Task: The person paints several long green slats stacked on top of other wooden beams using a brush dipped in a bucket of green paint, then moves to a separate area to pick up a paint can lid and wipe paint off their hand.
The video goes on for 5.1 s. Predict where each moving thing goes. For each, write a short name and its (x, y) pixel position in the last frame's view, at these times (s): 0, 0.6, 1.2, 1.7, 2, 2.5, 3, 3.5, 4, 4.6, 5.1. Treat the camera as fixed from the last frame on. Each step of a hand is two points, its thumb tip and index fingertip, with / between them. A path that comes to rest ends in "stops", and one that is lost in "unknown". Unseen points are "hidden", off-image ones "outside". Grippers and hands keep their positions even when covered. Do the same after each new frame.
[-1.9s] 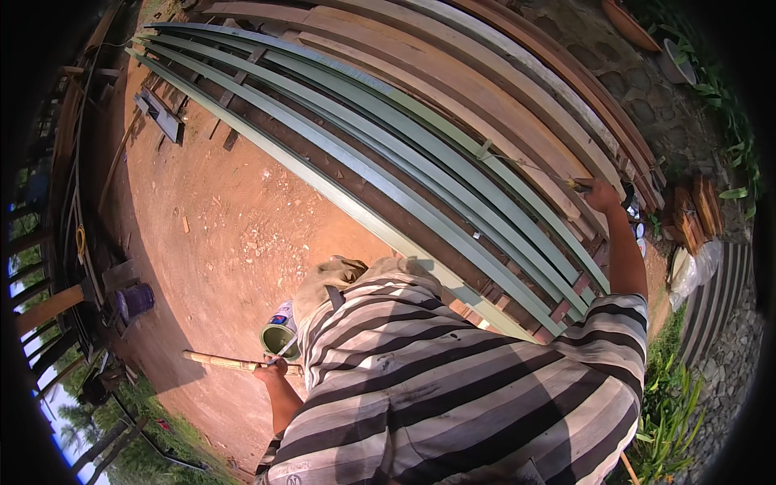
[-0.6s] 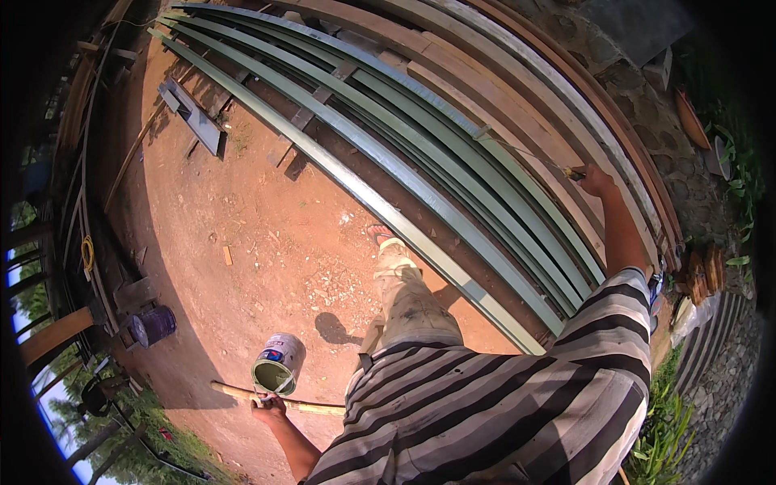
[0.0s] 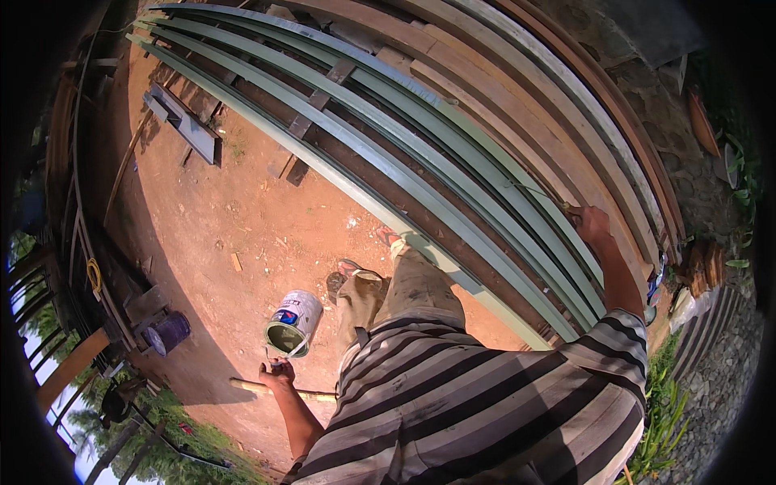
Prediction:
small bucket of green paint: (292, 325) (285, 313) (291, 330) (297, 340) (297, 339) (296, 339) (298, 342) (297, 341) (301, 344) stops
long-handled mini paint roller: (542, 194) (488, 150) (471, 142) (466, 144) (466, 145) (465, 146) (464, 147) (447, 137) (445, 136) (454, 139) (459, 145)
left hand: (260, 363)/(269, 359) (250, 345)/(261, 342) (257, 364)/(266, 360) (264, 375)/(273, 371) (265, 375)/(274, 370) (265, 375)/(273, 370) (266, 376)/(274, 372) stops
right hand: (580, 218)/(573, 210) (498, 196)/(493, 195) (469, 183)/(464, 185) (466, 181)/(461, 183) (465, 181)/(460, 183) (463, 182)/(459, 184) (458, 189)/(462, 186) (448, 181)/(453, 178) (447, 178)/(449, 175) (457, 179)/(459, 181) (464, 184)/(459, 189)

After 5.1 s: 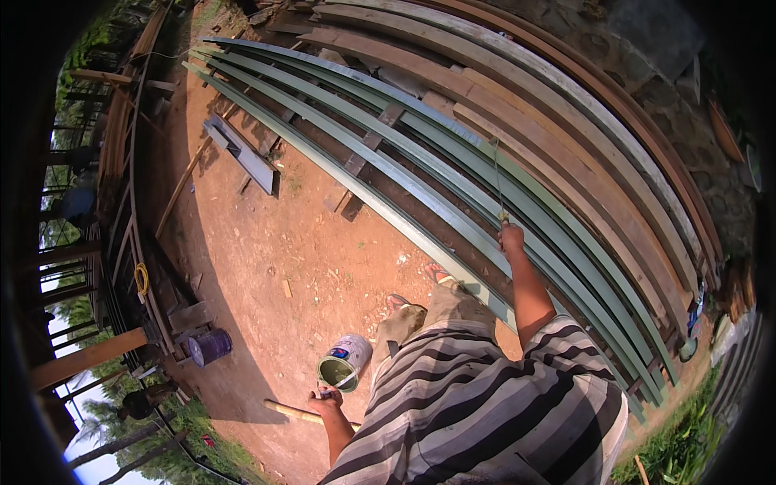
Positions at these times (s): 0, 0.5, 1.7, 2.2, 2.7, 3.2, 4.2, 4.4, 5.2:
small bucket of green paint: (346, 363) (345, 365) (309, 342) (257, 283) (282, 253) (281, 266) (283, 276) (288, 280) (298, 272)
long-handled mini paint roller: (500, 184) (493, 184) (467, 124) (514, 150) (476, 116) (443, 104) (343, 115) (294, 167) (230, 276)
left hand: (309, 392)/(318, 389) (309, 392)/(317, 388) (280, 365)/(287, 362) (233, 311)/(240, 309) (237, 274)/(246, 272) (251, 282)/(258, 281) (263, 287)/(270, 285) (273, 288)/(278, 285) (289, 282)/(291, 280)
right hand: (504, 220)/(500, 225) (505, 223)/(498, 226) (513, 131)/(507, 120) (563, 158)/(556, 147) (531, 126)/(522, 115) (485, 109)/(479, 100) (391, 102)/(377, 94) (350, 127)/(328, 121) (247, 268)/(252, 266)

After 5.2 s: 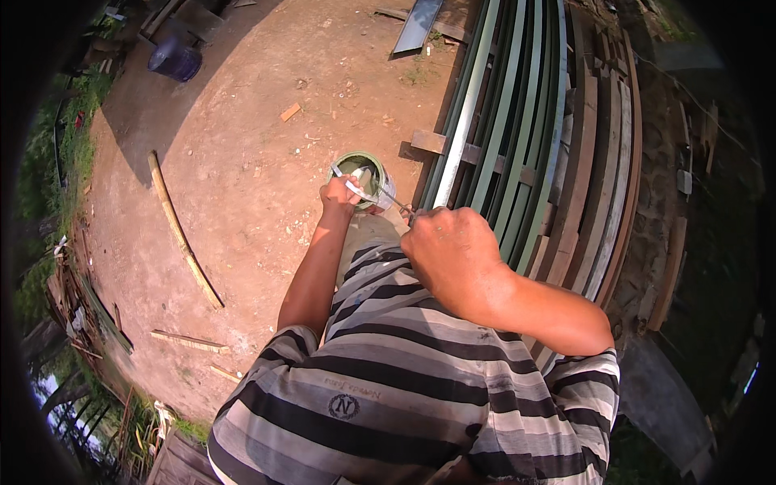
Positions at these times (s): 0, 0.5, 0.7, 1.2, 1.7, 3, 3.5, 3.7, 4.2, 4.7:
small bucket of green paint: (363, 182) (348, 184) (344, 182) (356, 179) (358, 198) (375, 192) (388, 185) (384, 174) (370, 148) (369, 95)
long-handled mini paint roller: (388, 195) (354, 196) (351, 191) (362, 203) (374, 224) (417, 228) (420, 215) (430, 218) (381, 112) (399, 54)
left hand: (345, 176)/(349, 176) (338, 197)/(342, 198) (337, 194)/(340, 193) (346, 189)/(348, 188) (356, 212)/(357, 213) (362, 199)/(364, 200) (375, 189)/(377, 189) (373, 175)/(375, 176) (369, 145)/(372, 146) (374, 92)/(374, 92)
right hand: (434, 252)/(437, 254) (394, 249)/(400, 250) (402, 234)/(409, 237) (410, 229)/(415, 231) (443, 257)/(446, 252) (466, 284)/(469, 287) (456, 271)/(460, 269) (476, 288)/(480, 286) (425, 149)/(431, 156) (442, 109)/(447, 117)

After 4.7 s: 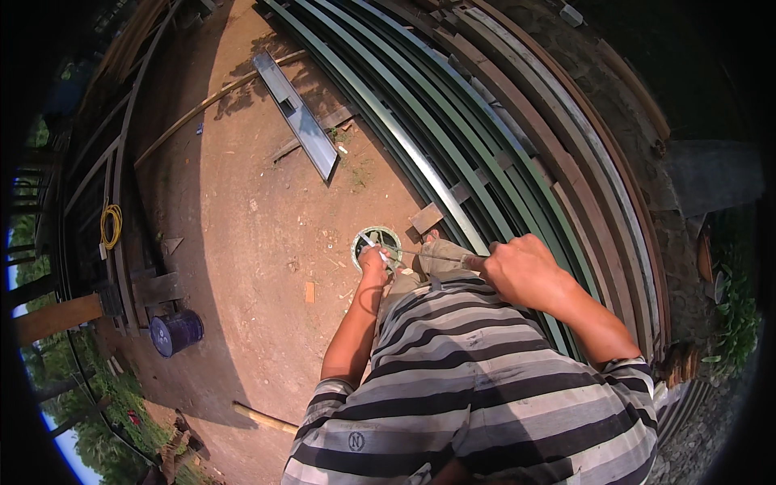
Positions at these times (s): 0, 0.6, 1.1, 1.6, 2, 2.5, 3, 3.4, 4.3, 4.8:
small bucket of green paint: (377, 250) (410, 175) (423, 140) (350, 212) (316, 265) (320, 261) (309, 277) (315, 285) (309, 269) (297, 260)
long-handled mini paint roller: (424, 255) (540, 154) (572, 162) (580, 158) (584, 152) (579, 166) (567, 150) (592, 192) (546, 125) (510, 93)
left hand: (377, 244)/(378, 245) (399, 161)/(402, 160) (396, 134)/(400, 134) (329, 209)/(333, 210) (296, 262)/(300, 262) (283, 282)/(287, 281) (276, 293)/(281, 292) (280, 294)/(285, 293) (272, 297)/(278, 295) (257, 275)/(263, 272)
right hand: (499, 274)/(503, 272) (600, 208)/(590, 192) (588, 200)/(589, 189) (597, 193)/(596, 180) (610, 188)/(608, 178) (609, 194)/(605, 184) (602, 177)/(595, 168) (626, 215)/(620, 204) (587, 148)/(578, 142) (550, 122)/(544, 115)

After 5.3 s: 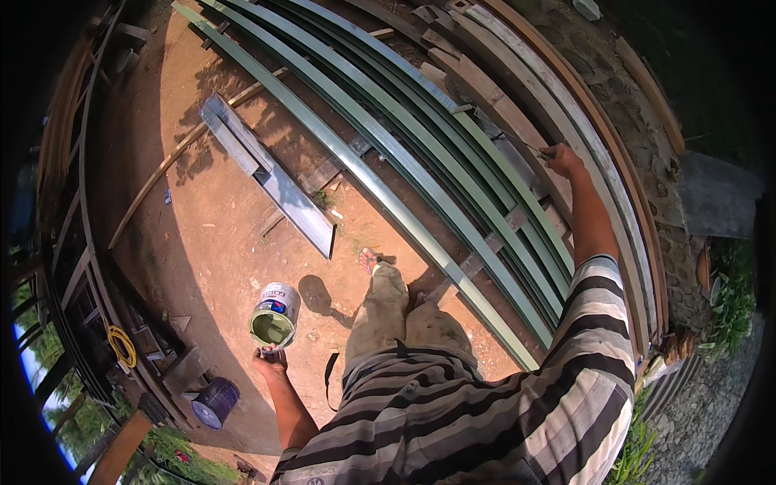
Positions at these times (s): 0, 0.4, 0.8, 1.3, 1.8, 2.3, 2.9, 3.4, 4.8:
small bucket of green paint: (274, 316) (272, 305) (284, 338) (242, 313) (250, 289) (241, 292) (204, 209) (232, 245) (172, 211)
long-handled mini paint roller: (504, 132) (513, 155) (488, 118) (439, 61) (487, 92) (499, 104) (543, 143) (492, 87) (364, 8)
left hand: (257, 350)/(263, 349) (245, 338)/(251, 338) (250, 359)/(257, 358) (215, 359)/(220, 352) (225, 325)/(230, 320) (214, 306)/(228, 300) (171, 249)/(177, 245) (205, 270)/(209, 268) (157, 251)/(161, 246)
right hand: (551, 163)/(542, 149) (565, 190)/(561, 174) (542, 147)/(536, 145) (497, 83)/(490, 77) (548, 115)/(539, 106) (562, 117)/(557, 116) (585, 148)/(576, 146) (547, 104)/(537, 97) outside

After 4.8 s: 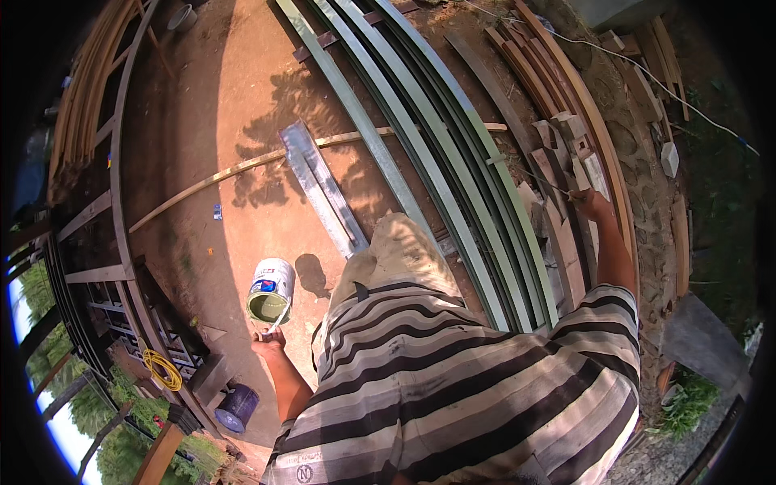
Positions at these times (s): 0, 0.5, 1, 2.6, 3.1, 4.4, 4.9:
small bucket of green paint: (270, 291) (298, 300) (273, 257) (348, 86) (338, 83) (347, 86) (346, 85)
long-handled mini paint roller: (537, 178) (517, 132) (470, 59) (357, 50) (321, 46) (337, 46) (331, 41)
left hand: (255, 333)/(261, 330) (274, 318)/(280, 316) (243, 277)/(247, 275) (339, 90)/(340, 90) (318, 90)/(320, 89) (334, 93)/(336, 93) (336, 90)/(337, 92)
right hand: (579, 203)/(576, 192) (566, 155)/(559, 144) (515, 80)/(511, 72) (424, 53)/(416, 47) (344, 51)/(349, 53) (371, 46)/(379, 53) (365, 34)/(373, 42)

